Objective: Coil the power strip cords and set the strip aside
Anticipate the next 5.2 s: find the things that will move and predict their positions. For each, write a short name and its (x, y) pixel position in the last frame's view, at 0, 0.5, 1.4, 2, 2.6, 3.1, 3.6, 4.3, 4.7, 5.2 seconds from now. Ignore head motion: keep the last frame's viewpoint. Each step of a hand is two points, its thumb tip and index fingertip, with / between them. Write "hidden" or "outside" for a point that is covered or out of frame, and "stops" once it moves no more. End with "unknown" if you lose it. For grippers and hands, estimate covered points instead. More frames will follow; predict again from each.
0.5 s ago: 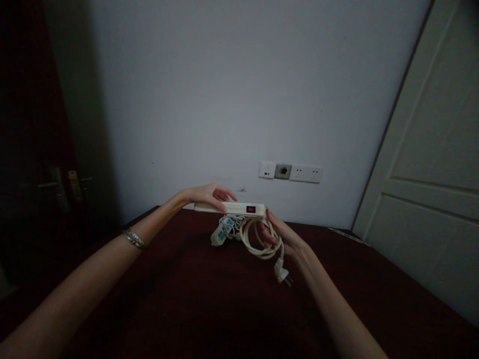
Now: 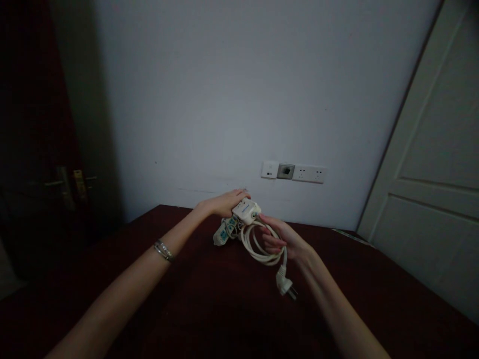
cream power strip with cord: (247, 212) (256, 209) (260, 202) (259, 209) (257, 209) (261, 208) (265, 206) (257, 210) (257, 209) (261, 211)
left hand: (235, 215)/(253, 201) (241, 215)/(244, 200) (254, 205)/(258, 216) (253, 213)/(259, 222) (249, 212)/(247, 219) (251, 204)/(252, 219) (237, 206)/(251, 219) (237, 203)/(234, 221) (244, 203)/(236, 217) (239, 205)/(244, 217)
right hand: (259, 216)/(267, 233) (270, 207)/(278, 225) (272, 201)/(273, 221) (268, 206)/(267, 222) (267, 207)/(266, 223) (271, 205)/(272, 223) (277, 204)/(277, 220) (268, 205)/(269, 227) (265, 205)/(269, 229) (272, 207)/(274, 228)

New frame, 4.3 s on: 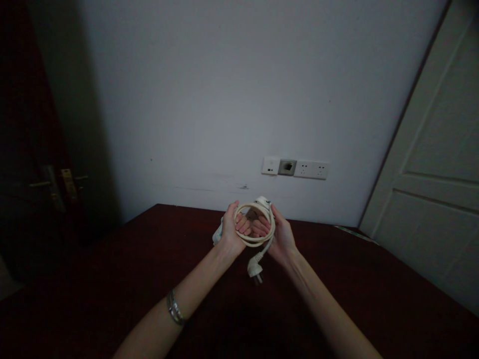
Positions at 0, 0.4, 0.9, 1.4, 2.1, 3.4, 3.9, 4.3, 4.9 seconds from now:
cream power strip with cord: (260, 209) (259, 209) (263, 210) (259, 209) (258, 240) (255, 237) (254, 252) (255, 258) (257, 257)
left hand: (237, 202)/(235, 222) (245, 202)/(237, 218) (239, 205)/(246, 217) (235, 203)/(237, 224) (246, 214)/(250, 206) (252, 236)/(261, 220) (258, 249)/(266, 218) (263, 241)/(260, 237) (264, 242)/(260, 244)
right hand: (271, 204)/(273, 228) (268, 204)/(273, 230) (275, 206)/(278, 229) (269, 204)/(268, 228) (263, 212)/(278, 233) (262, 218)/(266, 238) (265, 211)/(268, 229) (253, 220)/(267, 241) (260, 214)/(261, 217)

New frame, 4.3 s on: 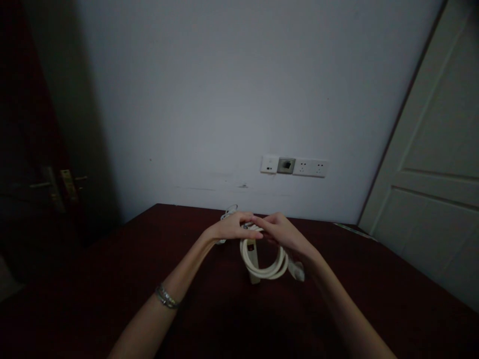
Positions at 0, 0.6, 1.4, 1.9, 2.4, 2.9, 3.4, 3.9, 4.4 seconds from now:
cream power strip with cord: (254, 255) (256, 254) (254, 215) (257, 224) (253, 225) (255, 227) (253, 223) (256, 215) (265, 211)
left hand: (262, 238)/(259, 234) (263, 240)/(259, 241) (247, 199)/(246, 204) (252, 206)/(250, 213) (250, 202)/(251, 208) (253, 205)/(253, 211) (251, 205)/(244, 214) (254, 210)/(250, 214) (266, 217)/(265, 223)
right hand: (252, 218)/(266, 238) (259, 212)/(259, 215) (268, 200)/(260, 217) (275, 204)/(282, 176) (276, 207)/(264, 202) (270, 220)/(269, 218) (263, 226)/(257, 204) (261, 214)/(260, 202) (281, 208)/(273, 197)

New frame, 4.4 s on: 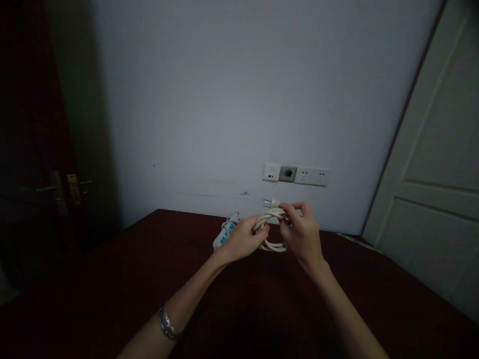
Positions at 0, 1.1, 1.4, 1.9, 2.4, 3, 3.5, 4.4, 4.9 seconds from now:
cream power strip with cord: (268, 220) (250, 236) (257, 222) (226, 271) (224, 266) (226, 270) (234, 257) (234, 225) (238, 210)
left hand: (269, 227)/(268, 233) (260, 221)/(256, 226) (258, 223)/(257, 225) (256, 229)/(250, 234) (250, 219)/(251, 223) (249, 223)/(254, 225) (228, 208)/(243, 199) (238, 233)/(240, 221) (240, 217)/(233, 209)
right hand: (284, 218)/(276, 206) (270, 221)/(275, 218) (274, 225)/(271, 211) (293, 252)/(268, 221) (275, 237)/(264, 230) (268, 242)/(257, 232) (279, 222)/(275, 223) (286, 217)/(282, 218) (279, 215)/(277, 209)

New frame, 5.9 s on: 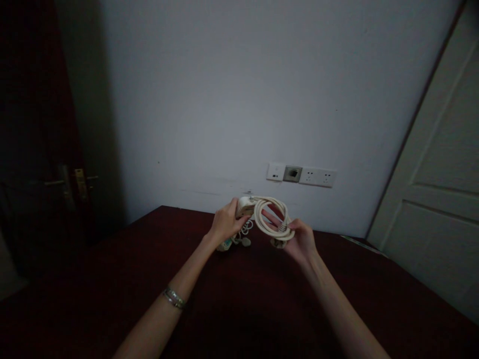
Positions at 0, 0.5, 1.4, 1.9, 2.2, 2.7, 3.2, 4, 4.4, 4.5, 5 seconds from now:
cream power strip with cord: (249, 209) (248, 210) (248, 231) (244, 247) (237, 266) (237, 237) (255, 215) (276, 218) (295, 216) (299, 216) (305, 214)
left hand: (249, 217)/(241, 208) (245, 215)/(241, 205) (240, 210)/(253, 206) (247, 229)/(254, 227) (246, 249)/(257, 244) (226, 202)/(228, 208) (255, 221)/(251, 220) (248, 229)/(252, 213) (244, 235)/(246, 233) (245, 238)/(250, 240) (241, 218)/(250, 220)
right hand: (288, 227)/(272, 207) (282, 229)/(269, 206) (261, 232)/(263, 208) (265, 240)/(257, 217) (260, 251)/(254, 248) (255, 234)/(254, 237) (259, 232)/(259, 227) (266, 222)/(265, 218) (290, 214)/(292, 211) (292, 215)/(295, 212) (297, 213)/(301, 210)

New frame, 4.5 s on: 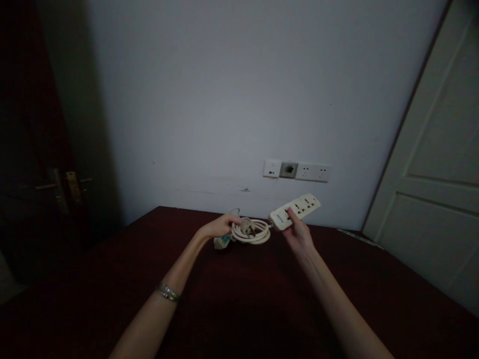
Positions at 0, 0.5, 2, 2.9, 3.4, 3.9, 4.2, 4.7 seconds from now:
cream power strip with cord: (293, 211) (299, 210) (278, 220) (350, 235) (352, 236) (353, 240) stops
left hand: (241, 235)/(246, 237) (237, 216)/(246, 217) (256, 234)/(254, 240) (356, 267)/(354, 263) (363, 270)/(359, 268) (317, 245)/(316, 239) (245, 216)/(245, 210) (229, 232)/(223, 234)
right hand: (288, 211)/(290, 208) (292, 208)/(296, 205) (275, 228)/(272, 226) (355, 245)/(353, 243) unknown

